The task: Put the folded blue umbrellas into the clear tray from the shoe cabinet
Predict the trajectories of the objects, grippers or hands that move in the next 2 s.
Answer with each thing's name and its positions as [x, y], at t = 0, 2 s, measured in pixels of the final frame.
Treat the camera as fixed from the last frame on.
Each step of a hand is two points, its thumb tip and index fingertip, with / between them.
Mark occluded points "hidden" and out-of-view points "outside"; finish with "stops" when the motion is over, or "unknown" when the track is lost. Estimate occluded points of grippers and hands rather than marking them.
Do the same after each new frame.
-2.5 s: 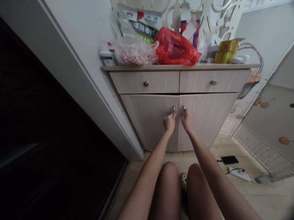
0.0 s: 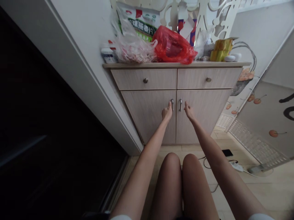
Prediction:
right hand: [185, 102]/[183, 110] [225, 126]/[223, 124]

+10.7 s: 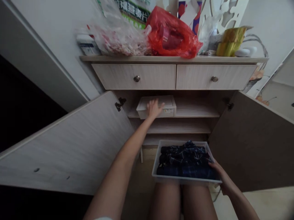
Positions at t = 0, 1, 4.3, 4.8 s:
white plastic box: [157, 107] [153, 124] [175, 101] [175, 100]
left hand: [160, 104]/[155, 100] [127, 125]/[132, 124] [163, 103]/[162, 105] unknown

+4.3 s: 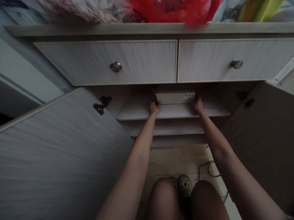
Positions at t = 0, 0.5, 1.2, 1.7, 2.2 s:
light wood cabinet door: [62, 162] [62, 162] [132, 131] [143, 123] [142, 120]
light wood cabinet door: [264, 144] [264, 144] [218, 122] [205, 118] [206, 116]

